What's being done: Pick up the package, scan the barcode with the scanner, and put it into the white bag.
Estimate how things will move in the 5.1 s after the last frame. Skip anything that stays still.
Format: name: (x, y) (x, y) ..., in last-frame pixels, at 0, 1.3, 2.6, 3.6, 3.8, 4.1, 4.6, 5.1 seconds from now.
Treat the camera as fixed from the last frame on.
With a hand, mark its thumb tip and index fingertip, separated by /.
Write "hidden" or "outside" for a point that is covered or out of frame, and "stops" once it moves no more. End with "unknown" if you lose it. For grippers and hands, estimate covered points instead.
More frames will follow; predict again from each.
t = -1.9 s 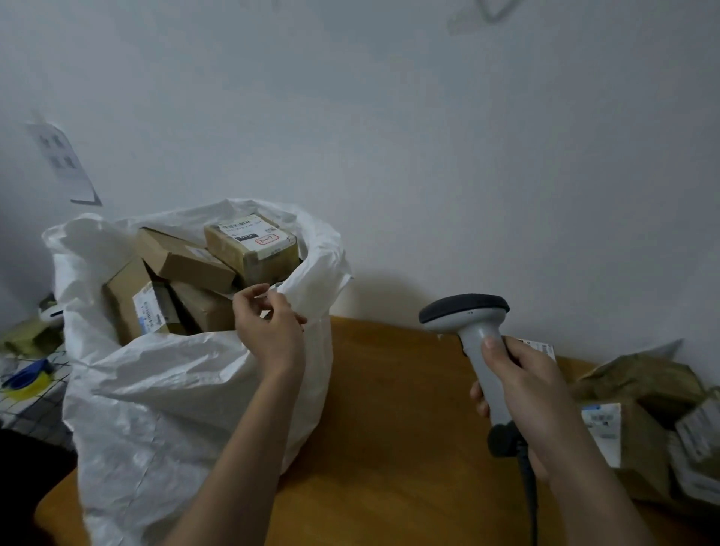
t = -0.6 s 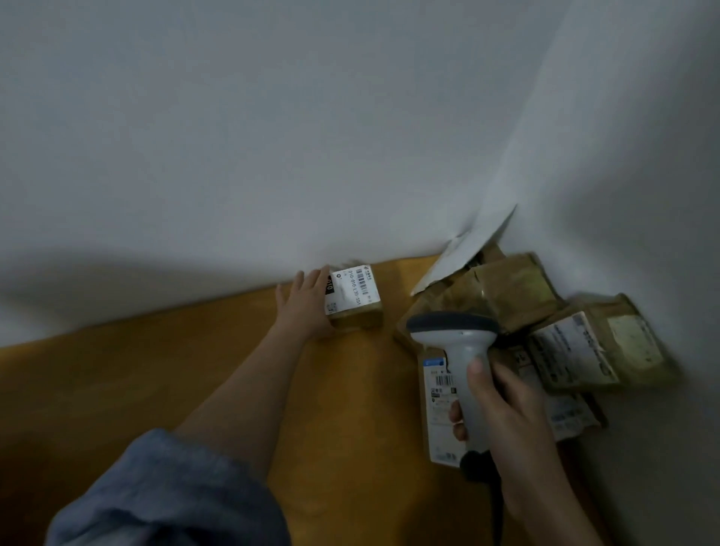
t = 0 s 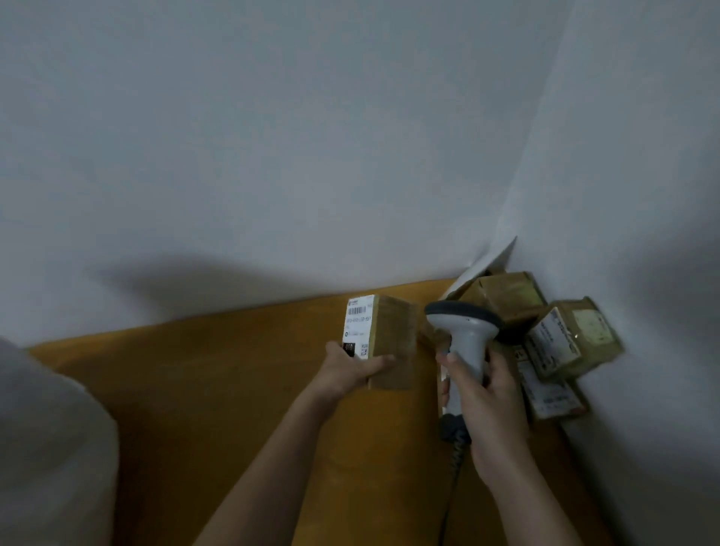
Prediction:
gray barcode scanner: (465, 347) hidden hidden outside outside hidden hidden outside
large white woven bag: (54, 450) (54, 450) (54, 450) outside (11, 473) (13, 478) (74, 424) (97, 404)
taped box with 010 label: (379, 341) (252, 388) outside outside outside outside outside outside
left hand: (392, 358)/(354, 346) (250, 490)/(225, 472) unknown

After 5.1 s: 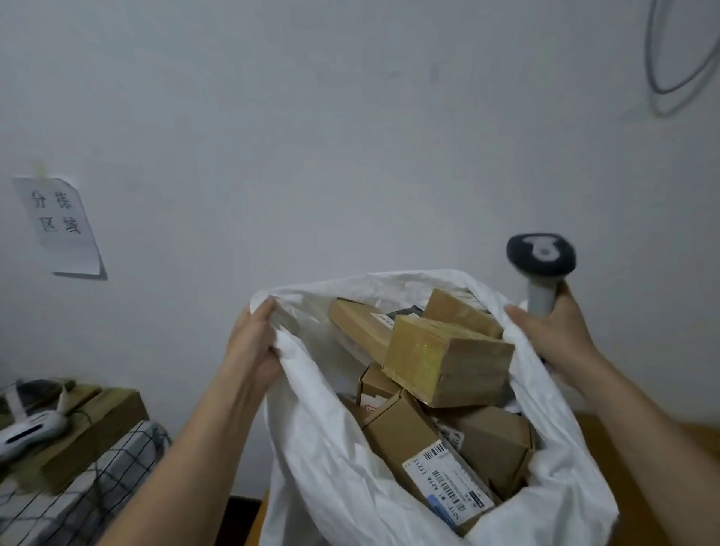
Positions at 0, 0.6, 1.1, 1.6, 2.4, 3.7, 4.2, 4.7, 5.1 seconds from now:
gray barcode scanner: (541, 274) (642, 181) (657, 165) (669, 175) (634, 189) (718, 166) (653, 192) (719, 178) (688, 185)
large white woven bag: (428, 450) (448, 420) (453, 402) (412, 400) (429, 407) (484, 409) (482, 411) (493, 409) (480, 416)
left hand: (274, 299)/(289, 301) (295, 267)/(303, 286) (325, 288)/(325, 297) (289, 276)/(291, 284) (289, 254)/(288, 260) (353, 271)/(356, 278) (346, 259)/(348, 268) (350, 234)/(349, 253) (353, 281)/(337, 279)
right hand: (506, 298)/(531, 271) (580, 216)/(628, 183) (590, 204)/(642, 172) (593, 209)/(645, 180) (576, 225)/(629, 195) (642, 211)/(699, 176) (604, 232)/(639, 203) (638, 219)/(694, 185) (621, 228)/(673, 195)

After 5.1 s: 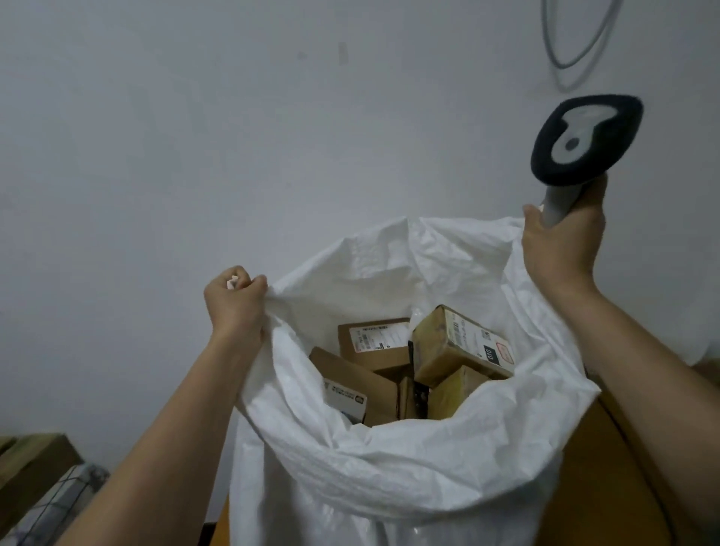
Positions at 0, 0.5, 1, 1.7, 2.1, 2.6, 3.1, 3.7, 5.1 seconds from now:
gray barcode scanner: (579, 158) (531, 213) (679, 239) outside outside outside outside outside outside
large white woven bag: (405, 422) (404, 422) (410, 432) (376, 407) stops
brown box with blue-and-white label: hidden hidden (712, 451) (712, 451) (712, 451) (716, 450) (670, 447) (688, 509) (688, 524)
left hand: (263, 291)/(239, 292) (254, 327)/(237, 327) (339, 288)/(307, 256) outside outside outside outside/(697, 433) outside/(696, 469) outside
right hand: (525, 206)/(568, 169) (502, 256)/(523, 225) (623, 283)/(664, 242) outside outside outside outside outside outside

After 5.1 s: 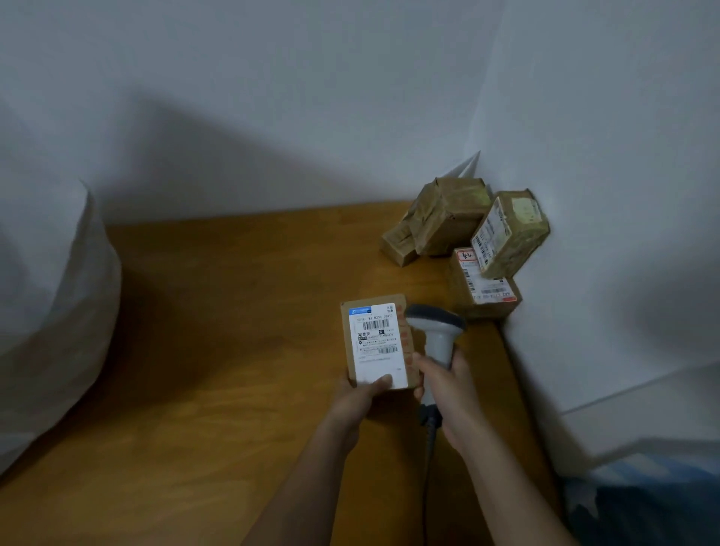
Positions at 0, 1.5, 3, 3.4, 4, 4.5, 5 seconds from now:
gray barcode scanner: (438, 343) (208, 6) (471, 185) (401, 217) (357, 177) (339, 153) (314, 85)
brown box with blue-and-white label: (378, 342) outside stops
worn box with yellow-marked label: (450, 215) (450, 215) (376, 259) (330, 231) (315, 263) (345, 309) (268, 221)
white padded envelope: (462, 169) (462, 169) (374, 228) (304, 269) stops
left hand: (392, 383)/(371, 369) outside (368, 285)/(352, 225) (306, 303)/(286, 216) (272, 293)/(236, 141) (288, 334)/(290, 254) (242, 230)/(231, 262)
right hand: (409, 349)/(419, 341) (138, 60)/(158, 20) (441, 199)/(454, 186) (359, 195)/(388, 208) (312, 277)/(365, 161) (315, 259)/(340, 157) (315, 44)/(293, 129)

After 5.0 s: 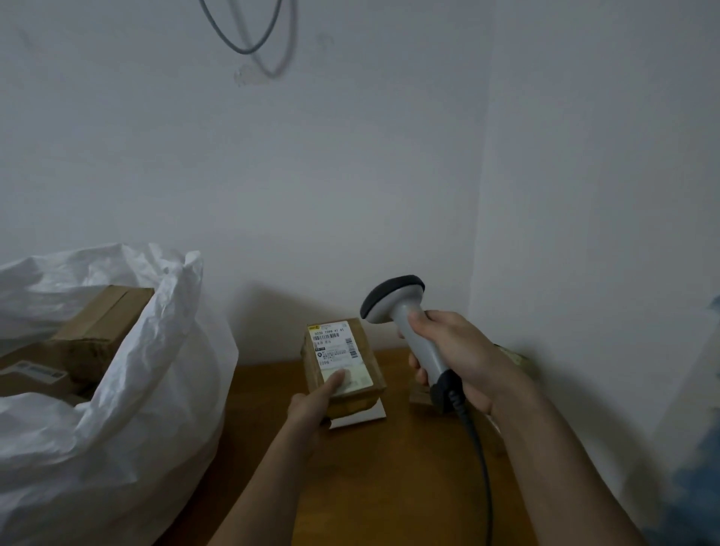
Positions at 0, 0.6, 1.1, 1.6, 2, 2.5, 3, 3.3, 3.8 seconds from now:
gray barcode scanner: (406, 319) (414, 295) (393, 296) (349, 279) (304, 287) (293, 302) (390, 307) (412, 327) (418, 326)
worn box with yellow-marked label: (342, 364) (333, 363) (330, 360) (297, 304) (53, 233) (57, 372) stops
white padded envelope: (358, 414) (358, 414) (358, 414) (358, 414) (358, 414) (358, 414) (358, 414) (350, 394) (363, 374)
left hand: (348, 369)/(323, 392) (337, 371)/(313, 394) (328, 369)/(305, 393) (293, 320)/(277, 343) (71, 255)/(32, 287) (172, 271)/(117, 258) (340, 364)/(332, 351) (344, 403)/(319, 411) (343, 379)/(346, 376)
right hand: (408, 310)/(397, 330) (416, 285)/(400, 310) (392, 284)/(379, 315) (352, 274)/(331, 294) (304, 283)/(289, 297) (292, 297)/(280, 313) (390, 302)/(380, 313) (411, 322)/(405, 335) (404, 331)/(409, 333)

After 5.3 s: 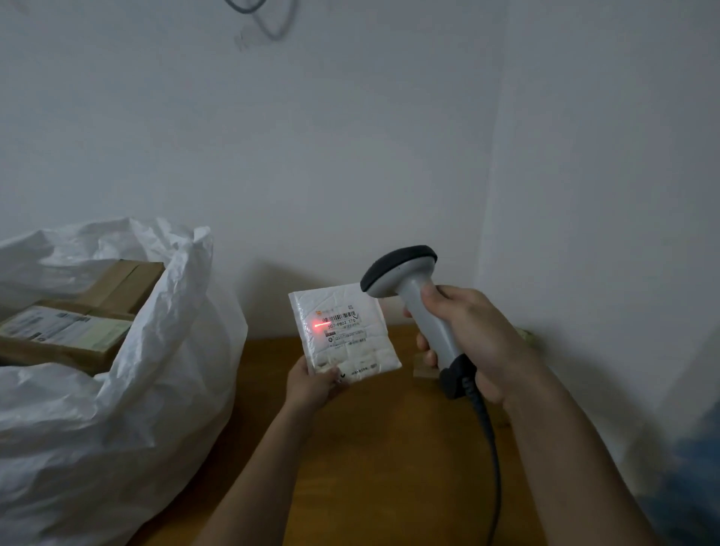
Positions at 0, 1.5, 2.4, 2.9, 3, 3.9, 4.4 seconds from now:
gray barcode scanner: (414, 295) (357, 240) (445, 276) (481, 291) (477, 294) (452, 284) (440, 287)
white padded envelope: (343, 332) (220, 254) (99, 299) stops
small narrow cardboard box: (425, 367) (425, 367) (425, 367) (440, 367) (442, 371) (412, 315) (397, 328)
left hand: (339, 370)/(333, 355) (225, 287)/(182, 272) (339, 298)/(316, 280) (421, 374)/(429, 348) (418, 373)/(434, 345) (395, 317)/(416, 313) (385, 330)/(379, 323)
right hand: (419, 285)/(403, 311) (361, 235)/(341, 253) (447, 268)/(433, 282) (482, 287)/(472, 299) (479, 290)/(470, 300) (454, 279)/(442, 288) (420, 292)/(428, 294)

